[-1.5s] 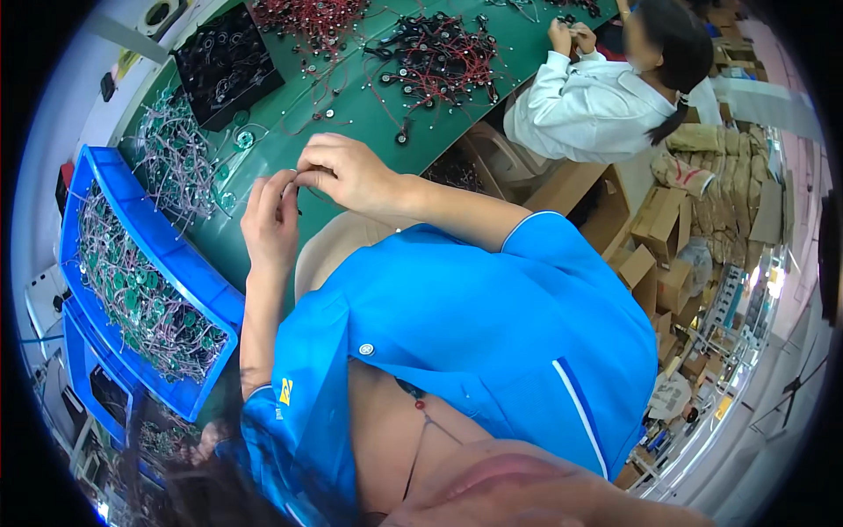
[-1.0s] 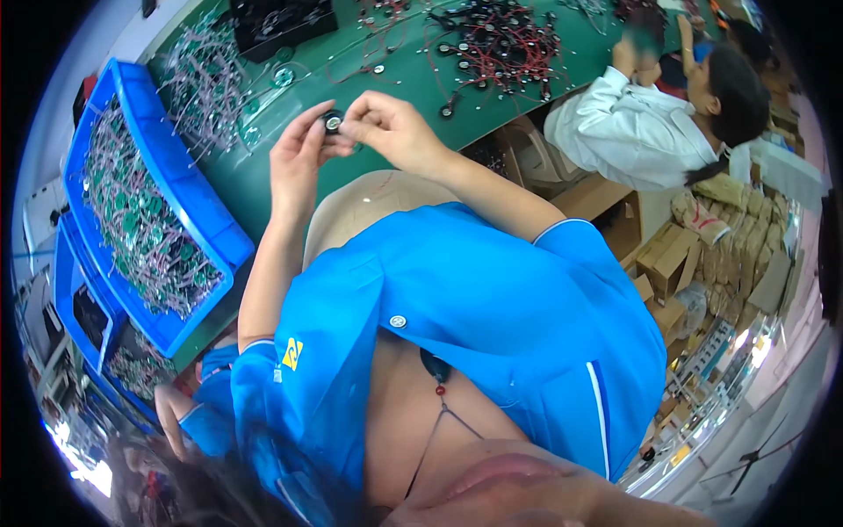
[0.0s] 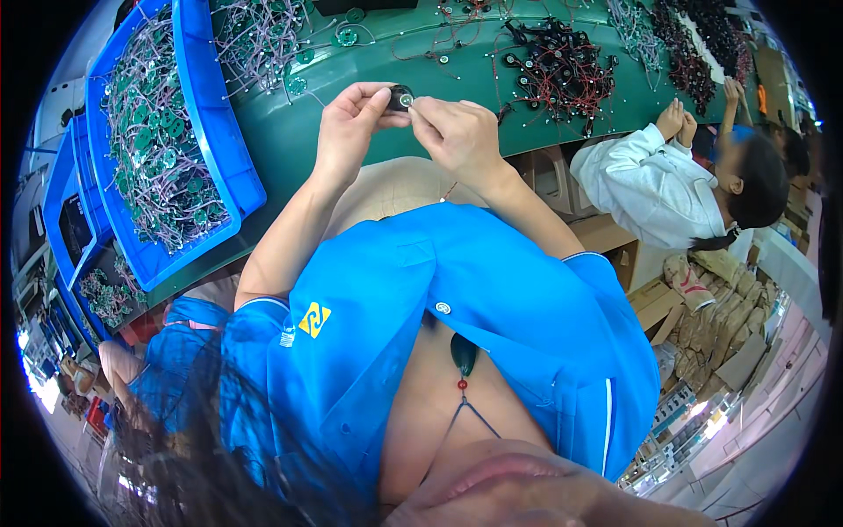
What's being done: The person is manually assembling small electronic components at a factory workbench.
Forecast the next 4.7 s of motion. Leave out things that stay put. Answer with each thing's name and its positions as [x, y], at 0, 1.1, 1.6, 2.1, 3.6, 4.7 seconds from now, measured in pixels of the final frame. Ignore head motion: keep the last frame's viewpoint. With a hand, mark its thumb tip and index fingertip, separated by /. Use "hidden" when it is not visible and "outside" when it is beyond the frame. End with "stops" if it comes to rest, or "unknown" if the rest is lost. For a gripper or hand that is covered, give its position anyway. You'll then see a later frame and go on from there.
round black plastic housing: [399, 97] [395, 95] [408, 86] [582, 63] hidden hidden
round black plastic housing: hidden hidden hidden hidden [368, 79] [389, 100]
left hand: [386, 92]/[396, 89] [401, 100]/[398, 92] [407, 87]/[408, 81] outside [373, 72]/[378, 64] [389, 101]/[395, 93]
right hand: [415, 115]/[422, 115] [408, 114]/[418, 109] [420, 101]/[426, 93] [571, 60]/[584, 61] [441, 65]/[435, 77] [397, 111]/[398, 93]

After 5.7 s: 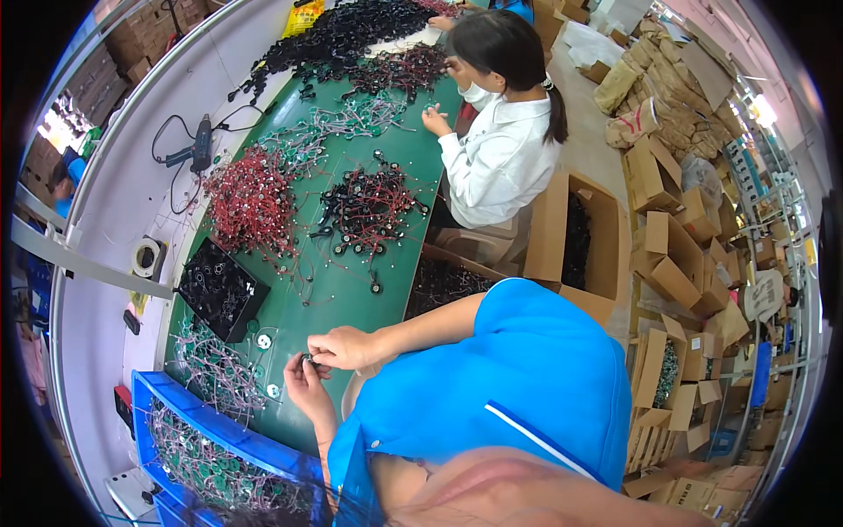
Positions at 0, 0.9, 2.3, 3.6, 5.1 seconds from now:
round black plastic housing: [307, 358] [303, 353] [320, 354] [328, 303] hidden
small silver disc with red wire: [307, 356] [306, 350] hidden [326, 303] hidden
left hand: [305, 361]/[302, 352] [302, 360]/[296, 347] [317, 357]/[315, 350] [326, 325]/[322, 318] [218, 311]/[216, 306]
right hand: [316, 361]/[320, 356] [315, 352]/[319, 349] [327, 358]/[336, 355] [342, 303]/[343, 295] [293, 280]/[291, 270]

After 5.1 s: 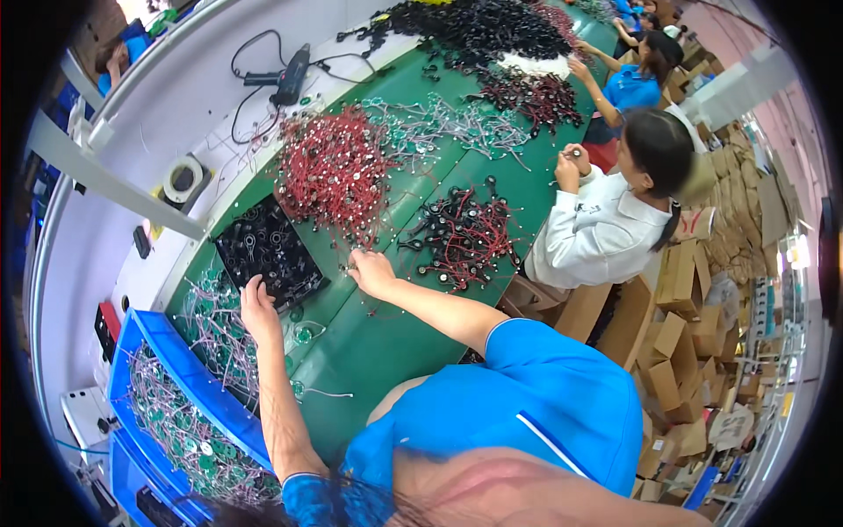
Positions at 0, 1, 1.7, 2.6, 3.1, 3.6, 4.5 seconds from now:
round black plastic housing: hidden [306, 315] [367, 374] [397, 357] [403, 364] [410, 371] [399, 372]
small silver disc with red wire: [349, 267] [322, 315] [373, 376] hidden hidden hidden [406, 374]
left hand: [261, 285]/[259, 277] [313, 324]/[304, 299] [361, 372]/[362, 360] [399, 362]/[396, 351] [408, 361]/[407, 348] [401, 375]/[405, 357] [402, 380]/[398, 360]
right hand: [353, 275]/[354, 263] [330, 320]/[330, 316] [379, 382]/[378, 375] [405, 368]/[409, 368] [412, 368]/[415, 367] [423, 375]/[426, 379] [418, 382]/[422, 381]

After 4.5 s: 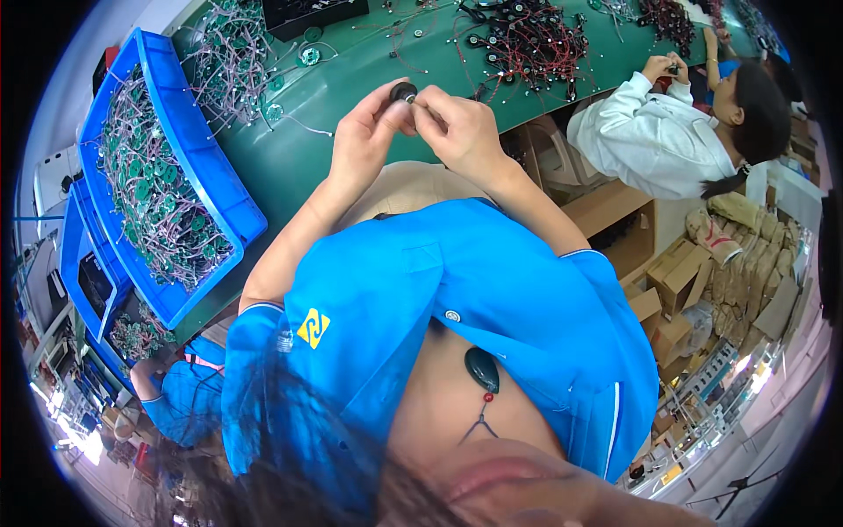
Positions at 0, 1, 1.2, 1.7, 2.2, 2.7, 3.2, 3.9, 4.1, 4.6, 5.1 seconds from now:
round black plastic housing: [403, 92] [394, 84] [423, 72] [460, 1] hidden hidden hidden hidden hidden hidden hidden
small silver disc with red wire: [410, 99] [423, 75] [425, 71] hidden hidden hidden hidden hidden hidden hidden hidden
round black plastic housing: hidden hidden hidden hidden hidden hidden hidden [392, 57] [408, 87] [389, 101] [384, 99]
small silver disc with red wire: hidden hidden hidden hidden hidden hidden hidden [421, 56] [423, 86] [409, 102] [395, 107]
left hand: [401, 103]/[407, 84] [395, 86]/[401, 84] [413, 80]/[418, 73] [357, 53]/[360, 49] [292, 8]/[292, 1] [302, 3]/outside outside [408, 61]/[410, 49] [407, 91]/[413, 77] [377, 103]/[384, 88] [369, 106]/[377, 86]
right hand: [420, 110]/[425, 113] [399, 101]/[412, 88] [437, 79]/[443, 73] [455, 4]/outside [402, 21]/[408, 14] [396, 18]/[399, 19] [387, 6]/outside [418, 62]/[421, 57] [416, 97]/[421, 97] [418, 102]/[415, 108] [400, 116]/[402, 116]

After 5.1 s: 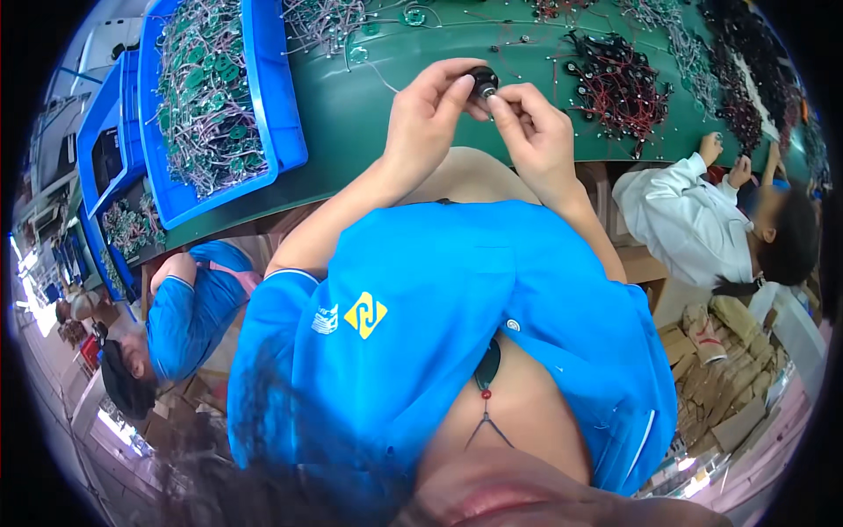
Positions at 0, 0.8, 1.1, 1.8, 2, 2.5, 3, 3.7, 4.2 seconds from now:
round black plastic housing: [482, 80] [455, 85] [439, 85] [449, 58] [461, 66] [615, 51] hidden hidden hidden
small silver disc with red wire: [489, 92] [462, 92] [445, 92] [455, 61] [463, 71] [615, 49] hidden hidden hidden
round black plastic housing: hidden hidden hidden hidden hidden hidden hidden outside [431, 138]
left hand: [467, 81]/[479, 66] [458, 91]/[458, 71] [440, 85]/[441, 74] [441, 53]/[453, 48] [455, 64]/[457, 60] outside outside outside [416, 134]/[434, 129]
right hand: [491, 103]/[492, 103] [479, 113]/[485, 109] [465, 110]/[477, 107] [474, 91]/[485, 92] [480, 80]/[491, 73] [604, 47]/[616, 46] [534, 18]/[536, 19] outside [487, 12]/[492, 15]

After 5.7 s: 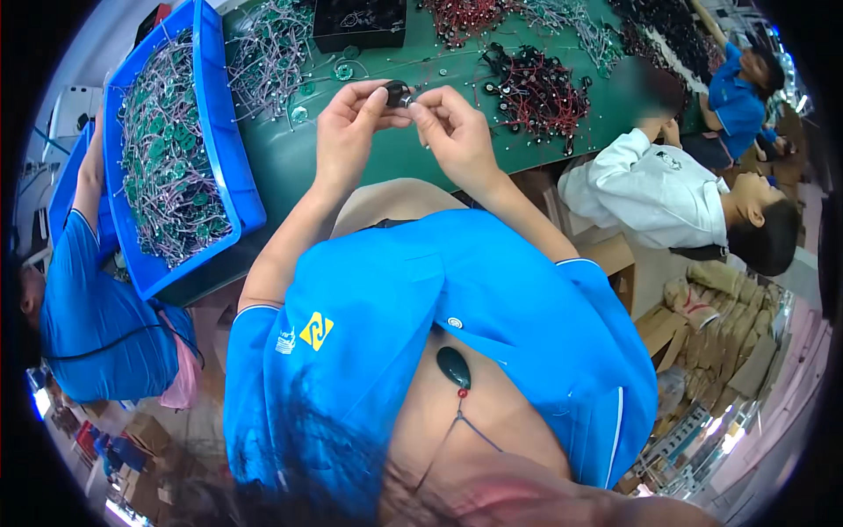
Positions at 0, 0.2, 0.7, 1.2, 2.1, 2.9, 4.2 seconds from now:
round black plastic housing: [395, 94] [408, 103] [405, 109] [394, 108] [441, 96] hidden hidden
small silver disc with red wire: [410, 100] [414, 110] [411, 116] [400, 115] [440, 95] hidden hidden
left hand: [378, 87]/[390, 81] [396, 104]/[403, 94] [394, 109]/[403, 101] [397, 115]/[399, 101] [406, 98]/[405, 91] [357, 37]/[358, 28] outside
right hand: [415, 109]/[418, 112] [417, 118]/[423, 119] [418, 124]/[425, 125] [416, 128]/[419, 122] [452, 105]/[455, 96] [457, 46]/[457, 46] [434, 39]/[429, 42]

